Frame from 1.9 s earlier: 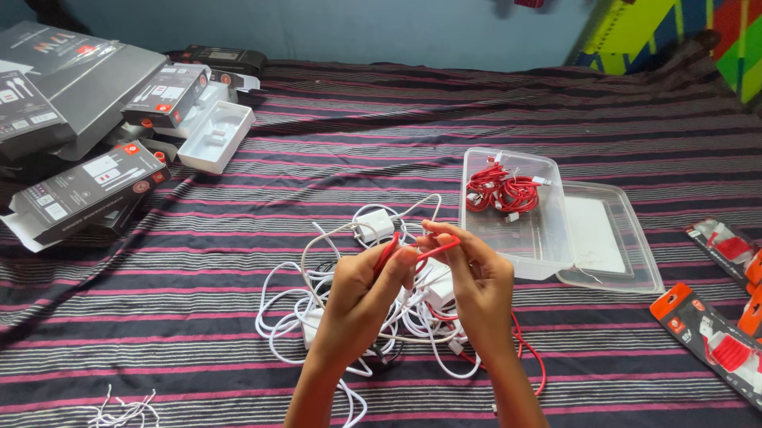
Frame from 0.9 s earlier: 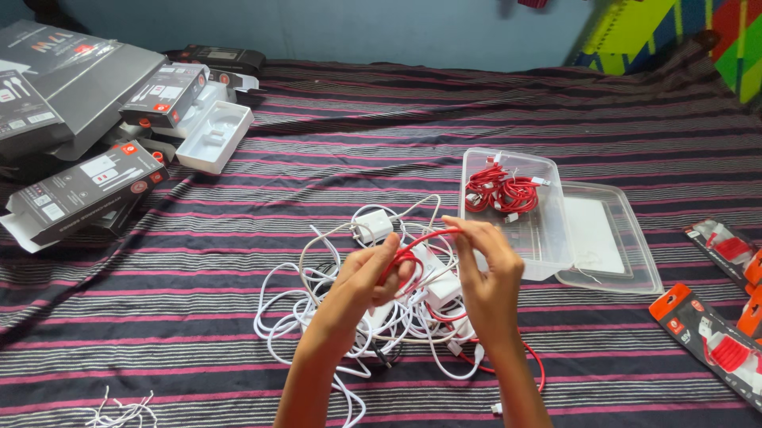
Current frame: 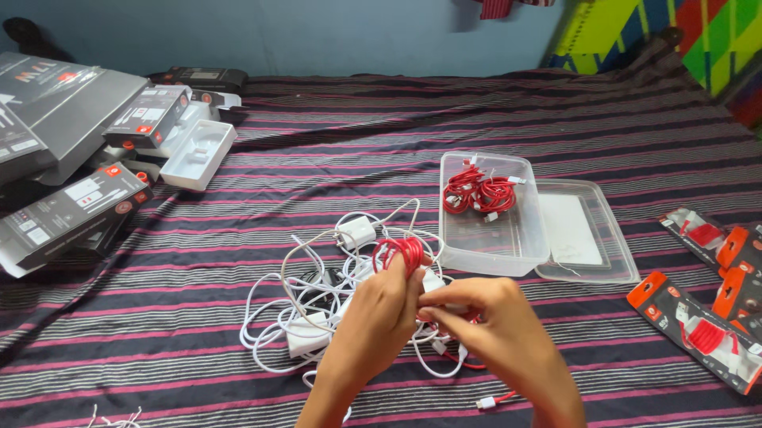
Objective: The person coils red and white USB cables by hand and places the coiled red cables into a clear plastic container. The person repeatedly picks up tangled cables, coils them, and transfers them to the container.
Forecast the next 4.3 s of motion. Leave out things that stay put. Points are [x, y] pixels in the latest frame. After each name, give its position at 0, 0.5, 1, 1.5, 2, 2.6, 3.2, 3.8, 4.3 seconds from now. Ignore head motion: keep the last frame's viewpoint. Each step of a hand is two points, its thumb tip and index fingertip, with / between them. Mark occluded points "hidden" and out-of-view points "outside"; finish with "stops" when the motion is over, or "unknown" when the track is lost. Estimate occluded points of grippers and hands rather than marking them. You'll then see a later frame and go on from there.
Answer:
red USB cable: [401, 254] [411, 291] [404, 298] [399, 274] [401, 277] [365, 267] [361, 266] [364, 270] [378, 272]
white twist tie: [568, 269] [568, 269] [568, 269] [568, 269] [568, 269] [568, 269] [567, 264] [598, 219] [402, 278]
left hand: [421, 275]/[415, 272] [410, 285]/[417, 295] [396, 289]/[391, 281] [380, 253]/[393, 276] [378, 246]/[391, 265] [343, 237]/[353, 256] [340, 235]/[348, 261] [341, 238]/[351, 262] [358, 241]/[366, 267]
right hand: [429, 316]/[423, 301] [424, 287]/[427, 265] [404, 280]/[394, 263] [404, 269]/[399, 246] [400, 258]/[395, 244] [578, 243]/[576, 242] [561, 264]/[566, 261] [606, 233]/[605, 234] [413, 293]/[408, 280]

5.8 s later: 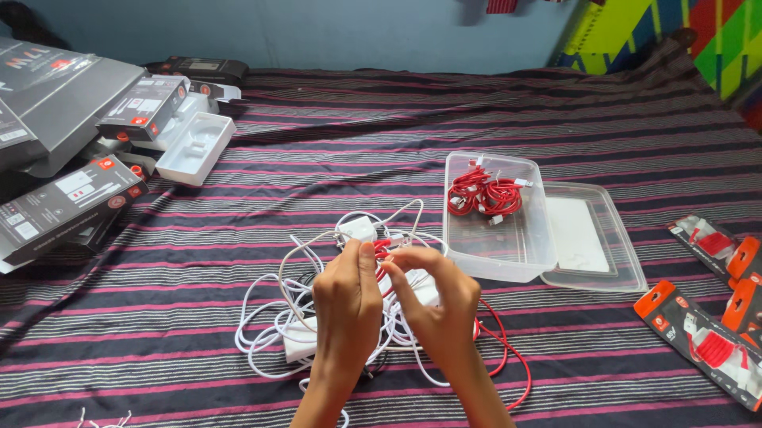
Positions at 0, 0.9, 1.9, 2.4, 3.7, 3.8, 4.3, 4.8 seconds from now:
red USB cable: [381, 262] [402, 284] [416, 287] [416, 289] [411, 291] stops
white twist tie: [385, 258] [391, 248] [410, 252] [419, 250] hidden hidden [429, 256] [422, 263]
left hand: [365, 244]/[374, 258] [385, 254]/[384, 260] [402, 260]/[402, 268] [425, 268]/[417, 267] [423, 268]/[416, 274] [423, 270]/[417, 273] [426, 273]/[426, 247] [423, 274]/[420, 252]
right hand: [389, 268]/[398, 253] [404, 269]/[399, 256] [424, 252]/[424, 245] [429, 252]/[427, 243] [429, 256]/[438, 258] [430, 257]/[439, 263] [441, 256]/[453, 261] [431, 260]/[443, 268]

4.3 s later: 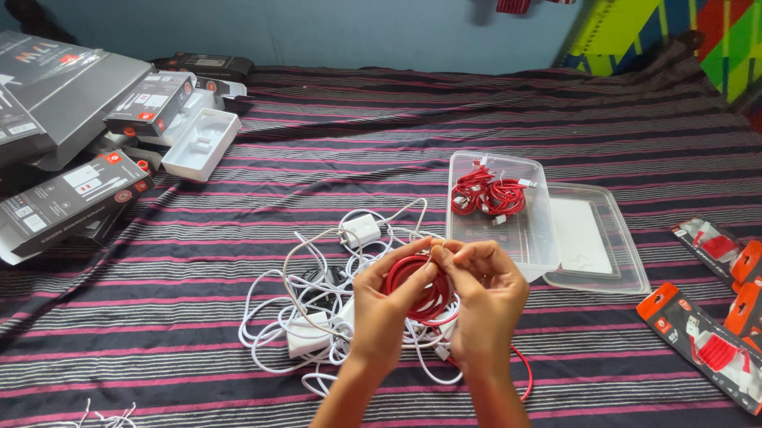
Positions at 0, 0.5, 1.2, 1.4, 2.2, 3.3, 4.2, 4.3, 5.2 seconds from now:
red USB cable: [418, 288] [414, 290] [399, 292] [394, 291] [407, 296] [411, 288] [417, 299] [417, 299] [412, 294]
left hand: [429, 270]/[430, 244] [426, 271]/[424, 249] [416, 274]/[417, 262] [410, 273]/[412, 263] [426, 279]/[422, 262] [421, 268]/[420, 257] [427, 280]/[421, 257] [428, 280]/[421, 258] [418, 268]/[424, 264]
right hand: [445, 253]/[457, 258] [435, 257]/[446, 265] [444, 257]/[444, 243] [443, 263]/[438, 236] [435, 264]/[430, 247] [438, 266]/[426, 247] [434, 260]/[430, 252] stops

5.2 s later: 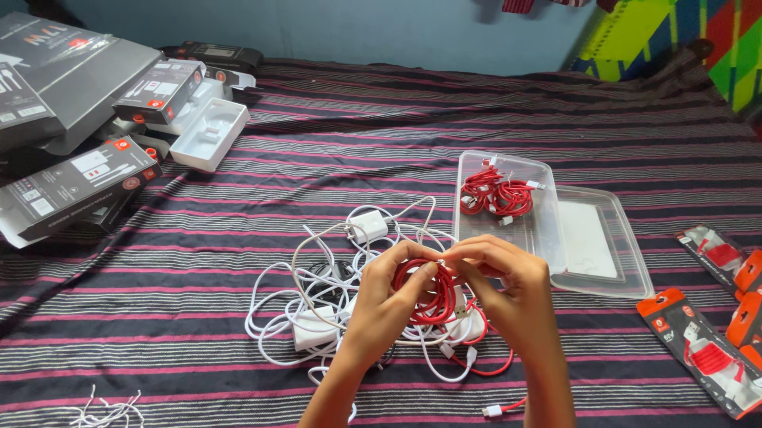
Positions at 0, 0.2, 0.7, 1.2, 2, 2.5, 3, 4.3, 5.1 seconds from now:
red USB cable: [425, 291] [426, 293] [428, 273] [415, 277] [413, 266] [408, 261] [404, 257] [408, 263] [402, 267]
white twist tie: [442, 262] [445, 264] [430, 248] [419, 249] [419, 245] [423, 250] [411, 244] stops
left hand: [432, 265]/[439, 261] [432, 266]/[437, 263] [419, 263]/[417, 255] [410, 257]/[411, 251] [404, 249]/[404, 240] [406, 267]/[416, 245] [401, 250]/[401, 240] [403, 248]/[404, 238] [407, 245]/[412, 239]
right hand: [455, 264]/[446, 252] [452, 273]/[443, 253] [432, 249]/[428, 252] [428, 256]/[421, 240] [423, 258]/[424, 242] [439, 254]/[426, 254] [421, 251]/[423, 239] [420, 250]/[423, 246] [424, 261]/[407, 236]

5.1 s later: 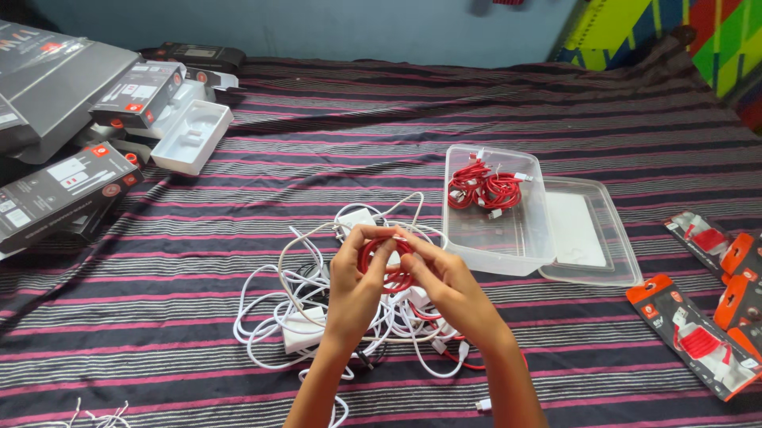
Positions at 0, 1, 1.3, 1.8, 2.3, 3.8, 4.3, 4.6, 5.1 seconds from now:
red USB cable: [387, 264] [391, 265] [404, 260] [404, 252] [398, 250] [407, 254] [419, 246] [406, 238] [410, 238]
white twist tie: [399, 238] [402, 239] [407, 235] [415, 229] [408, 226] [428, 232] [426, 226] [409, 221] [403, 219]
left hand: [391, 242]/[396, 236] [393, 246]/[398, 233] [388, 240]/[399, 229] [393, 243]/[411, 241] [381, 233]/[405, 233] [396, 263]/[417, 251] [396, 249]/[417, 237] [385, 242]/[402, 231] [379, 240]/[393, 231]
right hand: [408, 257]/[391, 232] [419, 255]/[409, 239] [418, 252]/[411, 232] [422, 241]/[416, 227] [421, 238]/[410, 221] [443, 229]/[417, 223] [445, 221]/[421, 212] [432, 223]/[417, 210] [447, 222]/[434, 204]

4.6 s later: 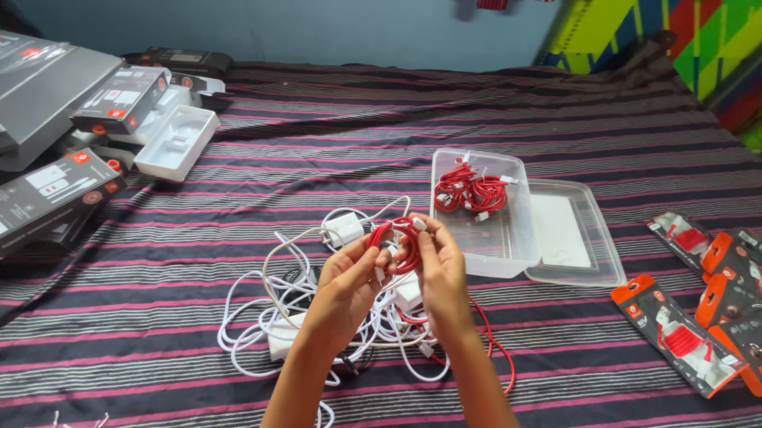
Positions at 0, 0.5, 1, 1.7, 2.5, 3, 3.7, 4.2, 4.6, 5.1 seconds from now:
red USB cable: [395, 245] [400, 244] [390, 247] [401, 244] [394, 250] [387, 249] [396, 254] [393, 241] [505, 172] [497, 190]
white twist tie: [399, 227] [392, 225] [380, 229] [407, 223] [399, 231] [374, 229] [389, 236] hidden hidden hidden
left hand: [374, 249]/[391, 238] [369, 247]/[383, 237] [367, 250]/[376, 232] [374, 253]/[390, 227] [389, 272]/[389, 232] [381, 264]/[375, 228] [383, 270]/[383, 229] [378, 271]/[369, 225] [326, 242]/[316, 219] [308, 235]/[308, 222]
right hand: [421, 230]/[406, 217] [436, 229]/[423, 210] [421, 245]/[416, 218] [419, 242]/[409, 236] [412, 248]/[403, 235] [409, 248]/[400, 232] [391, 257]/[426, 204] [398, 231]/[399, 215] [513, 167]/[520, 149] [511, 152]/[519, 166]

